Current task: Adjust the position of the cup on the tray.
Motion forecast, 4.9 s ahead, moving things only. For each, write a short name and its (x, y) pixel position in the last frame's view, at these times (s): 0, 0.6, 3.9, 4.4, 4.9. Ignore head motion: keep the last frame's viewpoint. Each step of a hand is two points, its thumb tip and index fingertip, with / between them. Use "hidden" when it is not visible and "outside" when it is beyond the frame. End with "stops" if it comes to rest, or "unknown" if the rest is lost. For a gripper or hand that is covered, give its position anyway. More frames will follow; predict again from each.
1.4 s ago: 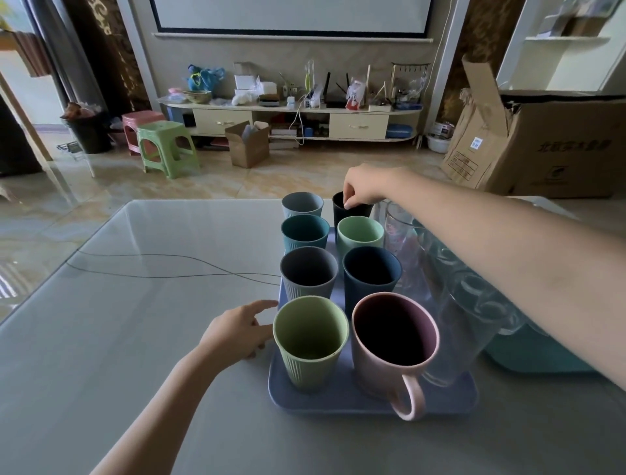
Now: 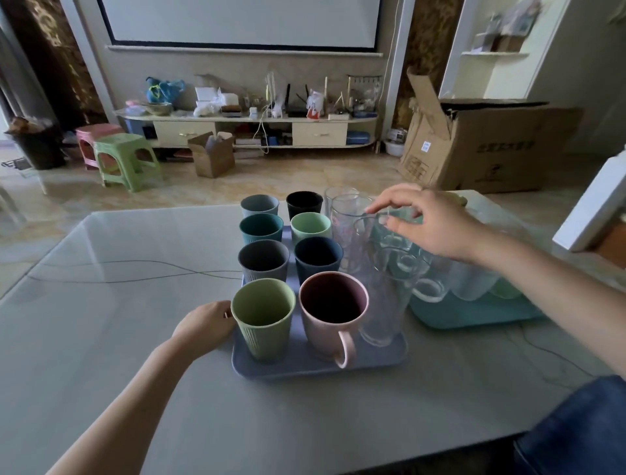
right hand: (380, 220)/(364, 213) (377, 292)/(384, 243) (395, 189)/(365, 183) (357, 203)/(356, 200) (360, 204)/(359, 201)

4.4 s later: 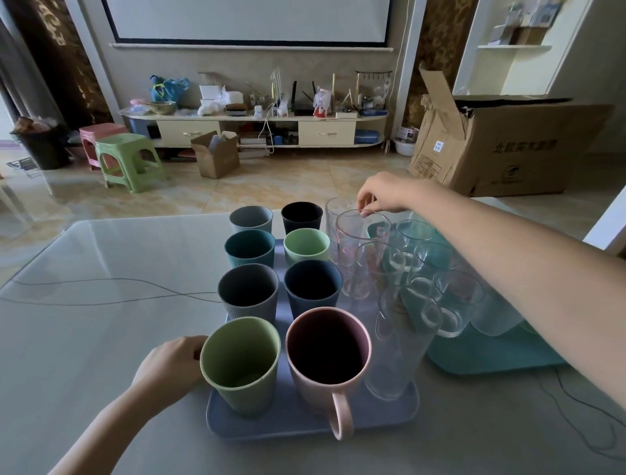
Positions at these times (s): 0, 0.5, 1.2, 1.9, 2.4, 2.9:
lavender plastic tray: (308, 338) (308, 338) (308, 338) (308, 338) (314, 331) (330, 318)
right hand: (361, 217)/(360, 214) (365, 219)/(363, 215) (415, 211)/(393, 207) (415, 396)/(433, 426) (410, 389)/(426, 421) (422, 369)/(437, 402)

